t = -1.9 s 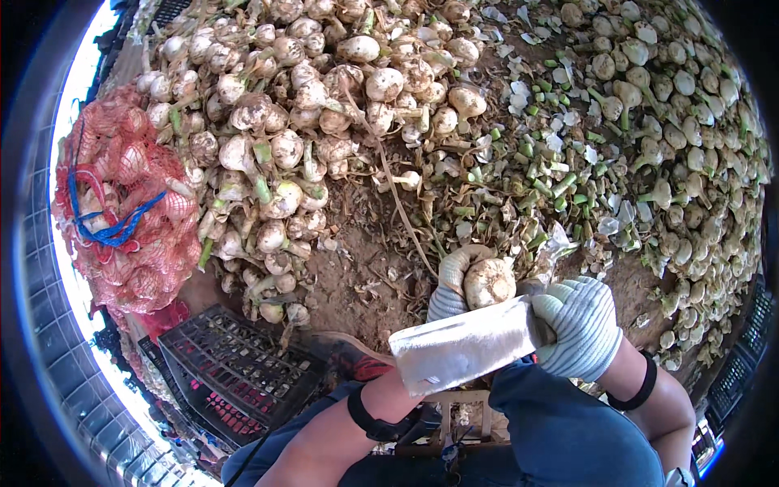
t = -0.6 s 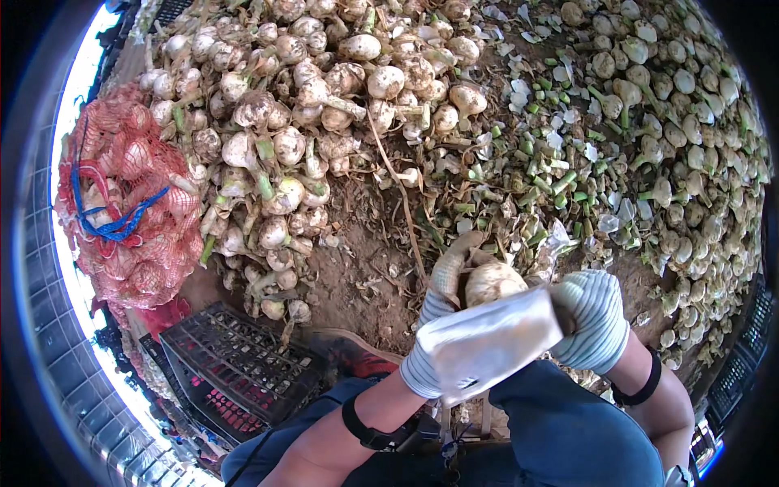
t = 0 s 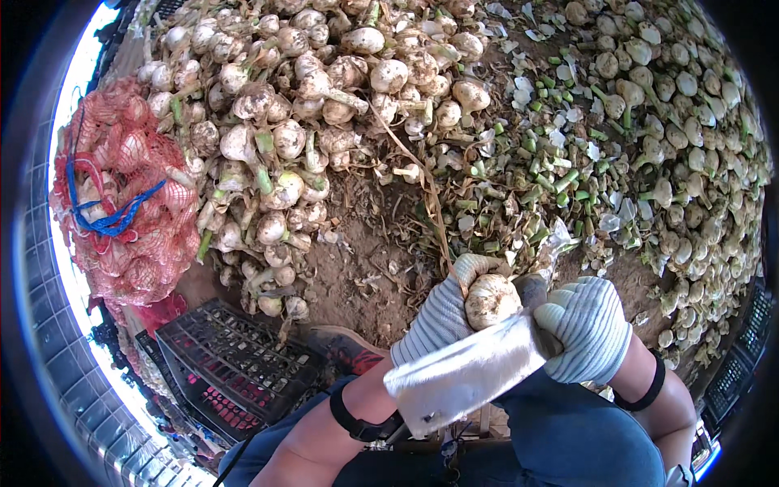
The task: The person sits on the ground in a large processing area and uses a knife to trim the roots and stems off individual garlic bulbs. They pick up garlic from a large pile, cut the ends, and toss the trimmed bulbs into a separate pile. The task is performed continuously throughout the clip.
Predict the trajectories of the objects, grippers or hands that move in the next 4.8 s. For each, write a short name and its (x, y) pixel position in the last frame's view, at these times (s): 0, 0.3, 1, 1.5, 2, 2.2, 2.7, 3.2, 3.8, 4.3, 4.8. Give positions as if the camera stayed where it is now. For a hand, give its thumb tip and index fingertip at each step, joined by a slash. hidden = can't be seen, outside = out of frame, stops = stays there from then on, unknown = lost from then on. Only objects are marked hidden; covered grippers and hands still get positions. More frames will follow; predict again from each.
steel cleaver: (469, 373) (471, 387) (507, 360) (610, 229) (549, 285) (571, 280) (533, 273) (590, 224) (471, 373) (488, 370) (547, 267)
garlic bulb with stem: (492, 302) (489, 310) (495, 324) (509, 347) (467, 277) (476, 295) (464, 313) (479, 293) (495, 301) (497, 315) (490, 330)
left hand: (519, 314)/(509, 264) (517, 326)/(507, 281) (519, 338)/(516, 297) (534, 383)/(527, 306) (500, 315)/(455, 240) (502, 336)/(470, 260) (487, 361)/(466, 273) (519, 327)/(472, 251) (520, 315)/(493, 270) (516, 328)/(500, 278) (510, 343)/(499, 293)
right hand: (536, 338)/(550, 329) (536, 354)/(545, 333) (557, 321)/(565, 311) (615, 245)/(615, 241) (542, 304)/(543, 287) (537, 313)/(536, 292) (545, 308)/(542, 296) (555, 291)/(549, 281) (543, 334)/(548, 325) (550, 330)/(555, 315) (575, 275)/(581, 271)

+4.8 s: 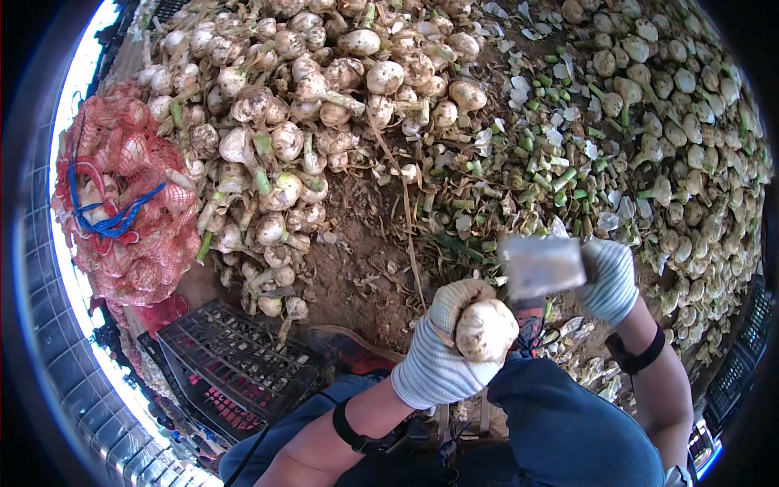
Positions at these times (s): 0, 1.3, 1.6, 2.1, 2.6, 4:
steel cleaver: (544, 267) (665, 195) (656, 203) (636, 208) (620, 194) (623, 209)
small garlic bulb: (410, 173) (410, 173) (410, 173) (410, 173) (412, 255) hidden
left hand: (506, 343)/(494, 292) (335, 170)/(311, 139) (340, 162)/(323, 144) (391, 185)/(395, 154) (392, 266)/(393, 244) (304, 308)/(296, 278)
right hand: (572, 274)/(578, 270) (584, 284)/(582, 268) (577, 290)/(574, 277) (570, 288)/(567, 278) (560, 279)/(554, 264) (571, 275)/(568, 267)

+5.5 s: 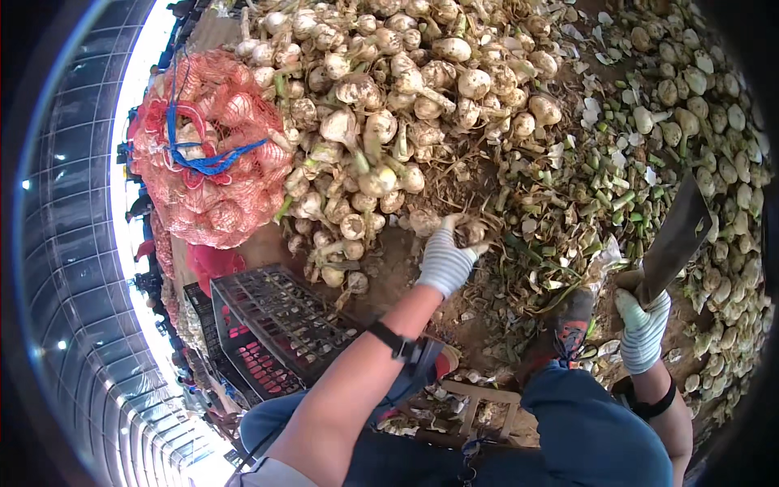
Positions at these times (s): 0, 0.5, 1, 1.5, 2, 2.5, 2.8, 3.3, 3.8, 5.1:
steel cleaver: (676, 237) (657, 230) (651, 227) (663, 233) (648, 233) (500, 343) (485, 359) (623, 207) (608, 262) hidden
dirty brown garlic bulb: (471, 230) (335, 301) hidden hidden hidden hidden hidden hidden hidden hidden
large garlic bulb with green stem: (379, 180) (379, 180) (379, 180) (399, 202) (486, 245) (516, 265) (513, 280) (526, 330) (488, 244) (741, 260)
left hand: (491, 247)/(467, 218) (351, 325)/(343, 275) (298, 301)/(287, 264) (425, 204)/(387, 195) (465, 295)/(497, 204) (538, 288)/(520, 229) (536, 307)/(513, 240) (546, 339)/(529, 267) (528, 284)/(480, 218) (725, 297)/(730, 205)
right hand: (620, 295)/(619, 287) (609, 283)/(607, 277) (605, 282)/(605, 277) (611, 289)/(610, 284) (596, 294)/(594, 285) (569, 317)/(574, 311) (551, 328)/(566, 327) (643, 244)/(640, 237) (581, 296)/(579, 278) (666, 352)/(675, 341)

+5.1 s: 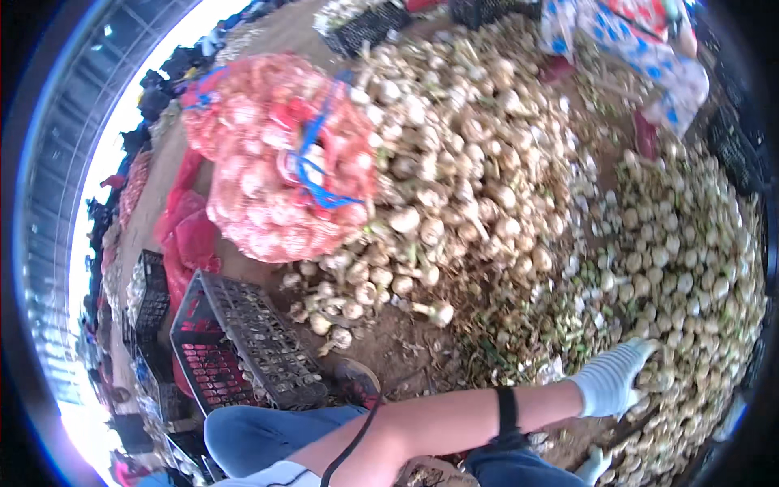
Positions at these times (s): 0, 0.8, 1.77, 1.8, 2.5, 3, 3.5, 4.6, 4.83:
steel cleaver: hidden (648, 374) (641, 343) (644, 345) (649, 317) (651, 296) hidden hidden (358, 382)
red mesh sack of garlic with blue tie: (292, 177) (270, 168) (213, 229) (214, 229) (203, 229) (191, 215) (194, 223) (216, 301) (216, 301)
left hand: (639, 386)/(650, 338) (341, 190)/(343, 174) (165, 283)/(165, 281) (165, 283)/(166, 281) (158, 269)/(167, 268) (141, 238)/(146, 223) (144, 253)/(151, 241) (228, 393)/(227, 392) (229, 396)/(225, 393)
right hand: (589, 443)/(597, 437) (614, 401)/(623, 391) (604, 382)/(608, 375) (605, 383)/(610, 376) (612, 367)/(618, 358) (625, 346)/(629, 339) (624, 331)/(631, 313) (521, 338)/(527, 333) (398, 418)/(414, 404)

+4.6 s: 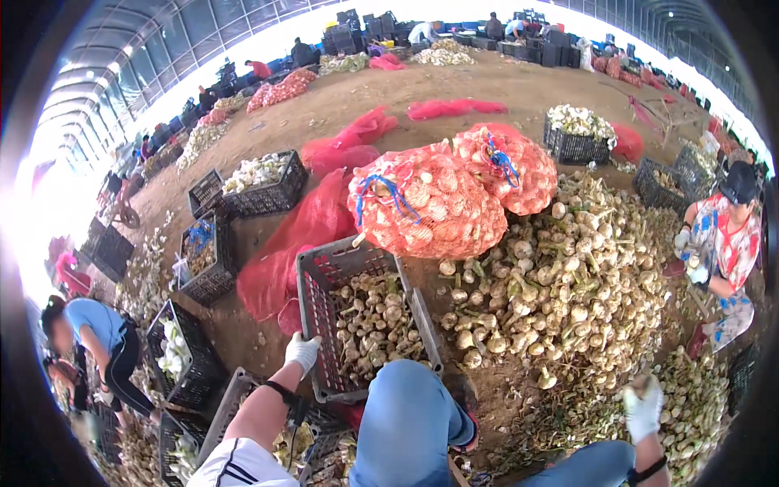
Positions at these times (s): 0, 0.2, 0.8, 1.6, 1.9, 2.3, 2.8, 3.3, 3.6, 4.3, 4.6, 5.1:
steel cleaver: hidden (534, 388) (630, 315) (656, 294) (636, 323) (578, 348) (589, 353) (619, 325) (614, 318) (631, 362) (636, 400) (683, 434)
white garlic bulb with long stem: (559, 209) (559, 209) (559, 209) (559, 209) (559, 209) (559, 209) (559, 209) (559, 209) (559, 209) (556, 210) (582, 226) (671, 415)
red mesh sack of garlic with blue tie: (428, 203) (428, 203) (428, 203) (428, 203) (428, 203) (433, 266) (440, 246) stops
red mesh sack of garlic with blue tie: (509, 168) (509, 168) (509, 168) (509, 168) (509, 168) (509, 168) (509, 184) (490, 162) (463, 165) (488, 168) stops
gray plastic crate with small garlic bulbs: (365, 319) (367, 317) (355, 350) (316, 364) (336, 315) stops
left hand: (321, 335)/(313, 332) (318, 338)/(312, 332) (323, 390)/(311, 385) (338, 402)/(319, 378) (369, 372)/(354, 348) (455, 277)/(440, 244) (522, 225)/(513, 197) (486, 154)/(477, 130) (429, 158)/(416, 144) (560, 220)/(556, 209) (582, 204)/(589, 218) (674, 431)/(684, 398)
right hand: (630, 391)/(637, 387) (553, 418)/(565, 412) (640, 357)/(649, 340) (657, 341)/(665, 328) (616, 351)/(615, 349) (546, 367)/(552, 371) (556, 360)/(560, 353) (579, 332)/(581, 335) (575, 328)/(579, 329) (590, 362)/(589, 364) (599, 393)/(598, 394) (650, 430)/(648, 416)

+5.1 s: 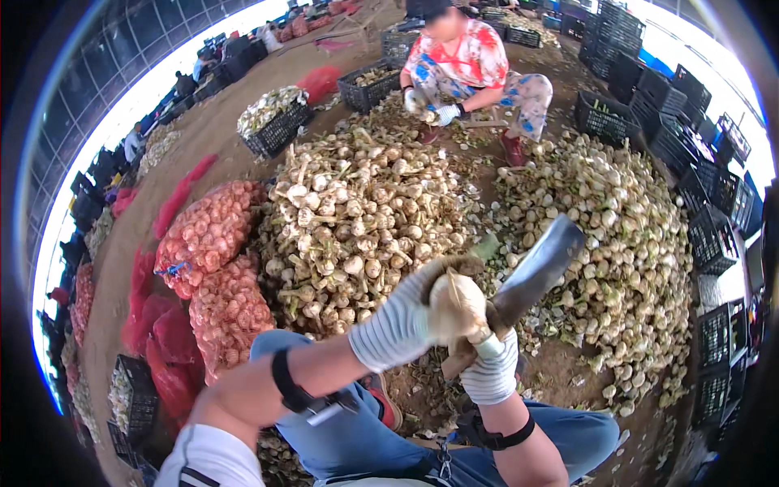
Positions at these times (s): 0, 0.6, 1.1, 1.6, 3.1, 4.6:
steel cleaver: (536, 273) (521, 354) (422, 450) (426, 445) (393, 471) (472, 358)
white garlic bulb with long stem: (456, 306) (456, 405) (446, 406) (439, 406) (421, 415) (391, 385)
left hand: (464, 332)/(469, 264) (480, 436)/(459, 362) (460, 416)/(457, 384) (457, 426)/(444, 382) (440, 426)/(422, 380) (412, 417)/(392, 352)
right hand: (470, 322)/(463, 302) (498, 397)/(498, 387) (483, 438)/(484, 429) (479, 422)/(489, 423) (450, 438)/(459, 429) (444, 400)/(442, 388)

